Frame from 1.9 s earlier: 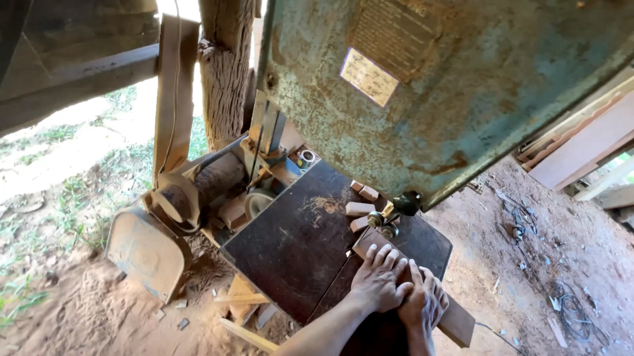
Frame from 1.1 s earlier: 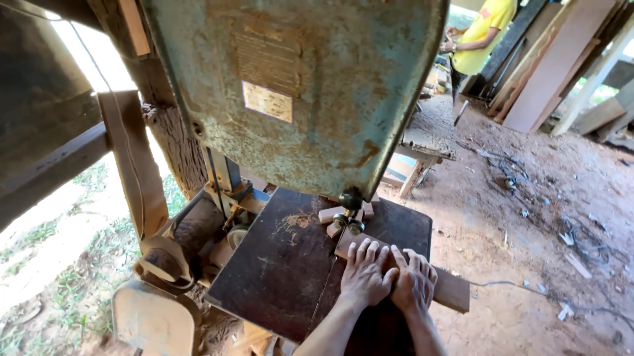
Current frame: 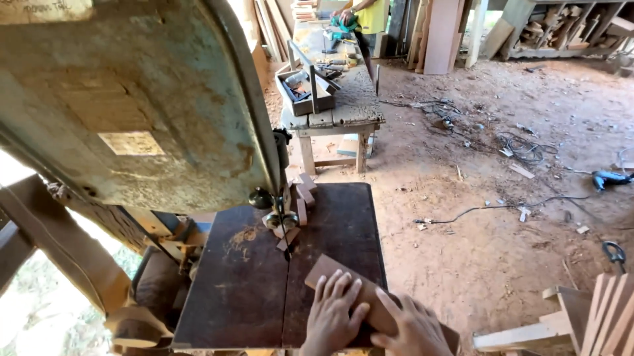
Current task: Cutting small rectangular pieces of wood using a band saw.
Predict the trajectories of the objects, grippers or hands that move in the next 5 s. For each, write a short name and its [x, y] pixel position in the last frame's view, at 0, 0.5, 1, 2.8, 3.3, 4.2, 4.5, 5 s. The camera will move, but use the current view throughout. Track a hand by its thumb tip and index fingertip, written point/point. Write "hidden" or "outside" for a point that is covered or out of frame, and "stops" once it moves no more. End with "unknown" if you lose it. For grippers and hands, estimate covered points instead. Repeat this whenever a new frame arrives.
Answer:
brown wooden plank: [378, 307] [356, 267] [343, 245] [563, 352] outside hidden hidden hidden
brown wooden plank: hidden hidden hidden outside outside [385, 328] [365, 328] [363, 318]
left hand: [365, 301]/[355, 279] [347, 306]/[342, 294] [338, 300]/[335, 290] unknown
right hand: [373, 334]/[378, 288] [356, 297]/[363, 264] [335, 274]/[348, 243] [549, 354]/outside outside [384, 355]/[384, 310] [358, 333]/[353, 294] [362, 315]/[356, 286]

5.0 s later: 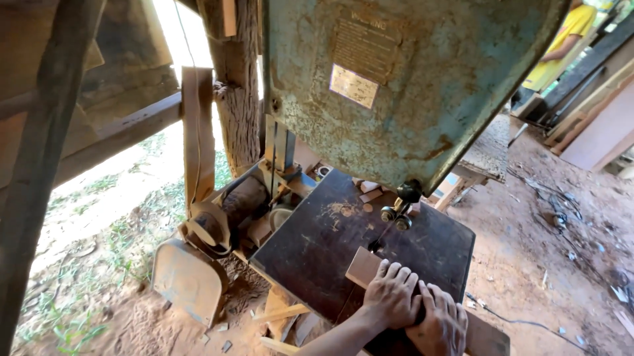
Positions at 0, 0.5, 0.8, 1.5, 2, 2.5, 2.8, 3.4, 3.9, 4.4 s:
brown wooden plank: [426, 309] [422, 301] [419, 300] [426, 299] [425, 292] [423, 290] [421, 288] [418, 286] [415, 283] [414, 280]
left hand: [421, 293]/[412, 281] [416, 285]/[408, 279] [415, 285]/[408, 277] [419, 281]/[412, 274] [418, 280]/[412, 270] [419, 273]/[411, 267] [417, 272]/[409, 267] [414, 269]/[407, 264] stops
right hand: [413, 311]/[423, 283] [409, 316]/[421, 279] [413, 306]/[420, 279] [416, 304]/[424, 276] [418, 302]/[425, 274] [418, 303]/[425, 271] [415, 304]/[424, 271] [415, 302]/[421, 271] [414, 299]/[421, 268] [413, 297]/[421, 268]

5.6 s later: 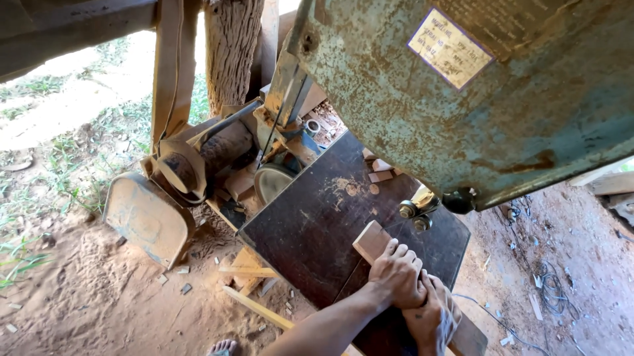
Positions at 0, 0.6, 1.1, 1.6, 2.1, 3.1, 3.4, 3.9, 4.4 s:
brown wooden plank: [420, 292] [421, 289] [421, 287] [421, 286] [421, 285] [423, 284] stops
left hand: [424, 274]/[415, 265] [425, 271]/[416, 264] [426, 271]/[416, 262] [426, 270]/[416, 260] [426, 268]/[416, 259] [427, 267]/[418, 258] [427, 265]/[418, 257] [430, 264]/[420, 253] [432, 262]/[422, 254]
right hand: [406, 298]/[422, 273] [408, 295]/[424, 272] [404, 294]/[424, 270] [408, 293]/[424, 270] [409, 292]/[425, 269] [408, 290]/[425, 265] [410, 288]/[426, 264] [411, 287]/[427, 262] [416, 288]/[431, 262]

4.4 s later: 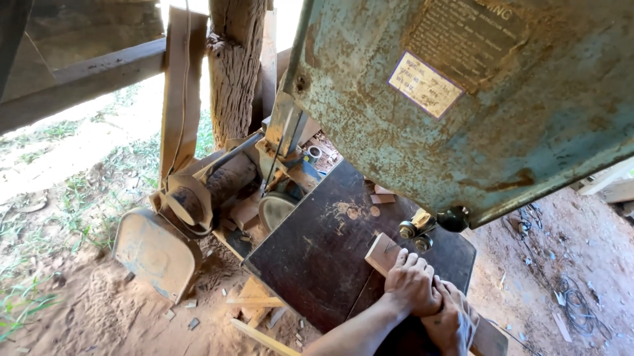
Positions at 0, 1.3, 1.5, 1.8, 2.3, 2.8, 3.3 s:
right hand: [425, 309]/[437, 281] [420, 307]/[437, 277] [421, 304]/[436, 275] [419, 302]/[435, 274] [418, 304]/[436, 274] [419, 302]/[436, 273] [419, 296]/[433, 272]

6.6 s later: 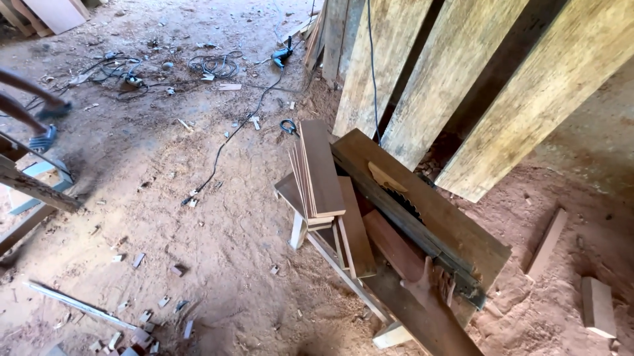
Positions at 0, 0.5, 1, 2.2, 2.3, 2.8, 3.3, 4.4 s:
reddish-brown wooden plank: [408, 259] [320, 318] outside outside outside outside outside outside

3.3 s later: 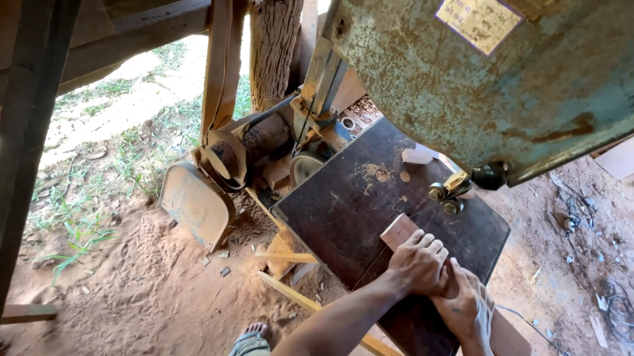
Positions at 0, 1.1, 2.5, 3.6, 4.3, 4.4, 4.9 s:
reddish-brown wooden plank: [454, 290] [450, 283] [452, 283] [452, 278] [452, 275] stops
left hand: [448, 263]/[439, 255] [446, 257]/[439, 248] [446, 257]/[437, 249] [445, 251]/[436, 244] [444, 250]/[436, 241] stops
right hand: [429, 294]/[455, 262] [426, 290]/[454, 259] [426, 288]/[455, 258] [427, 283]/[454, 252] [428, 283]/[453, 251] stops

